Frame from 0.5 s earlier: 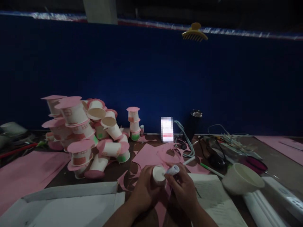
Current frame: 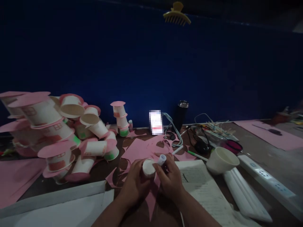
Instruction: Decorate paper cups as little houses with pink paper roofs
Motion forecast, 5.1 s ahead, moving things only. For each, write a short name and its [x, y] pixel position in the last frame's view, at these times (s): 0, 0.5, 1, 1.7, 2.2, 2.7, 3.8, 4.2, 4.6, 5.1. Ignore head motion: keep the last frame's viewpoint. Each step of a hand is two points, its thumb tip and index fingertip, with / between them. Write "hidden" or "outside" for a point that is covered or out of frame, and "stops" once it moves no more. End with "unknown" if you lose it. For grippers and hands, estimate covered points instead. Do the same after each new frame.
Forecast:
glue tube: [161, 161] [162, 156] [164, 158] [165, 159] [164, 158] [163, 159] [167, 156] [165, 160] [164, 159] [162, 164]
right hand: [156, 164]/[155, 155] [158, 160]/[158, 155] [161, 159]/[161, 151] [163, 161]/[163, 148] [160, 161]/[160, 154] [158, 160]/[159, 159] [162, 157]/[163, 157] [160, 162]/[162, 161] [160, 159]/[162, 161] [156, 166]/[157, 165]

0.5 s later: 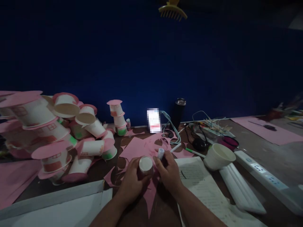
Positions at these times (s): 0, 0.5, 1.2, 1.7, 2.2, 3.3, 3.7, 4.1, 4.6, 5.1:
glue tube: [160, 154] [162, 156] [163, 157] [162, 156] [161, 158] [165, 154] [163, 158] [162, 157] [160, 162] [166, 157]
right hand: [156, 158]/[156, 153] [159, 157]/[159, 149] [161, 160]/[161, 146] [158, 159]/[158, 152] [156, 159]/[157, 157] [161, 155]/[161, 155] [158, 160]/[161, 160] [158, 158]/[160, 159] [154, 164]/[155, 163] [161, 158]/[162, 158]

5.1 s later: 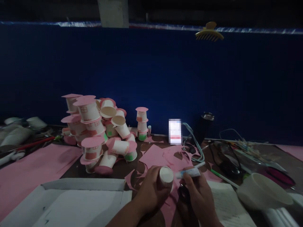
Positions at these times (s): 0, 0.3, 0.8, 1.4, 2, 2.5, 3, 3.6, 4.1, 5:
glue tube: [189, 173] [183, 178] [192, 176] [188, 176] [187, 174] [190, 174] [187, 173] [187, 176] [186, 176] [194, 177]
left hand: [168, 188]/[168, 172] [167, 188]/[168, 172] [166, 183]/[165, 166] [168, 186]/[170, 172] [168, 193]/[170, 175] [168, 191]/[162, 163] [173, 193]/[169, 175] [168, 194]/[168, 173] [168, 194]/[169, 176] [168, 188]/[169, 174]

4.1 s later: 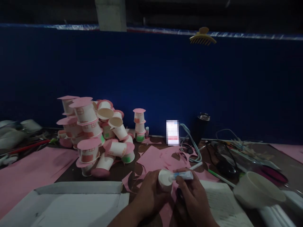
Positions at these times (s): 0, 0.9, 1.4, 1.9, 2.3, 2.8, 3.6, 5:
white paper cup: [165, 180] [164, 181] [164, 181] [153, 168] [154, 171] [156, 174] [156, 183] [171, 202]
glue tube: [182, 176] [189, 177] [184, 180] [199, 169] [202, 168] [209, 182] stops
pink paper circle: hidden hidden hidden [170, 182] [170, 182] [170, 182] [169, 185] [180, 163]
left hand: [166, 195]/[167, 177] [166, 189]/[166, 175] [164, 187]/[166, 173] [157, 174]/[148, 159] [157, 174]/[149, 162] [157, 176]/[149, 164] [158, 182]/[151, 171] [156, 178]/[151, 161]
right hand: [179, 176]/[177, 173] [187, 174]/[184, 172] [181, 179]/[180, 178] [197, 164]/[192, 164] [195, 162]/[196, 164] [184, 170]/[181, 165] [178, 186]/[174, 176] [186, 171]/[185, 170]

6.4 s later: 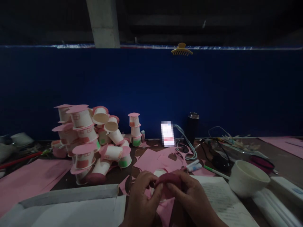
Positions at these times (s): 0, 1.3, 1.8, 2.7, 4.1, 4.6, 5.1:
pink paper circle: [168, 181] [169, 174] [167, 172] [162, 171] [160, 178] stops
left hand: [159, 184]/[158, 185] [160, 176]/[155, 183] [156, 172]/[153, 179] [152, 169]/[149, 174] [154, 170]/[148, 181] [155, 168]/[148, 180] [155, 167]/[149, 180]
right hand: [168, 183]/[163, 180] [180, 175]/[181, 162] [176, 168]/[179, 176] [172, 169]/[177, 181] [167, 171]/[174, 183] stops

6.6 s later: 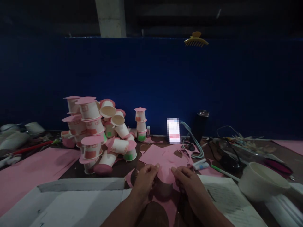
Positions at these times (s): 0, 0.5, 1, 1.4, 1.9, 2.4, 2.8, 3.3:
left hand: [161, 163]/[156, 174] [160, 163]/[155, 174] [160, 163]/[155, 174] [159, 164]/[155, 175] [160, 163]/[155, 175] [154, 160]/[152, 155] [162, 169]/[162, 161] [163, 170]/[164, 163]
right hand: [171, 167]/[178, 179] [171, 168]/[178, 179] [171, 168]/[178, 179] [171, 168]/[179, 179] [171, 168]/[173, 172] [177, 165]/[176, 156] [168, 171]/[165, 161] [168, 173]/[165, 162]

